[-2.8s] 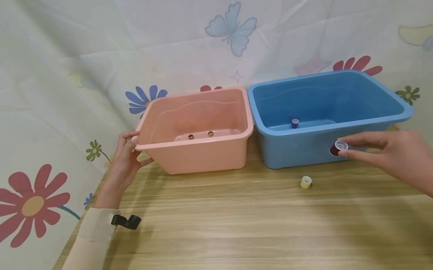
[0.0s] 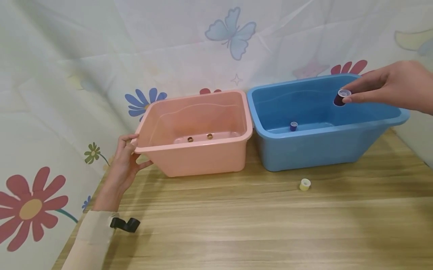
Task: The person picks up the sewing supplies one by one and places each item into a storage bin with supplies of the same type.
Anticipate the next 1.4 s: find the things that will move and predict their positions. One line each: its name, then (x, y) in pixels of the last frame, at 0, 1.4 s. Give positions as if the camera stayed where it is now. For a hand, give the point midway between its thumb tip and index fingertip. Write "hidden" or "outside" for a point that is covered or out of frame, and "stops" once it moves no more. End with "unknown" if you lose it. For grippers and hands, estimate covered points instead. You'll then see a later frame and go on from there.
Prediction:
dark maroon thread spool: (342, 97) (313, 96)
right hand: (339, 97) (306, 95)

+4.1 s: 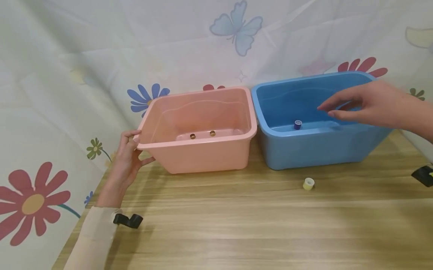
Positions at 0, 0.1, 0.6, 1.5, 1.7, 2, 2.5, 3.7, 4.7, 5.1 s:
pale yellow thread spool: (309, 184) (309, 184) (309, 184) (309, 184) (309, 184) (309, 184) (308, 184) (309, 183) (307, 179) (310, 172)
right hand: (319, 116) (319, 122) (312, 156) (308, 177) (307, 177) (306, 176) (300, 178) (301, 180) (299, 177) (302, 169)

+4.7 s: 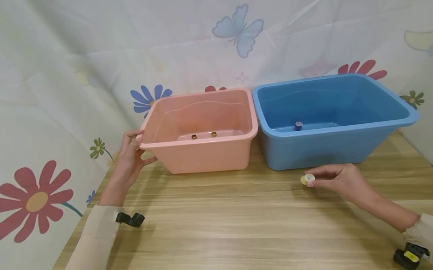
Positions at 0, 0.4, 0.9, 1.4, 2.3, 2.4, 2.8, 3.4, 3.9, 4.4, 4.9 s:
pale yellow thread spool: (308, 179) (310, 172) (310, 163) (313, 158) (320, 150) (320, 149) (324, 139) (328, 126) (336, 112) (340, 104) (337, 100)
right hand: (300, 177) (302, 169) (304, 162) (307, 156) (314, 148) (313, 147) (316, 139) (321, 125) (329, 113) (333, 101) (330, 99)

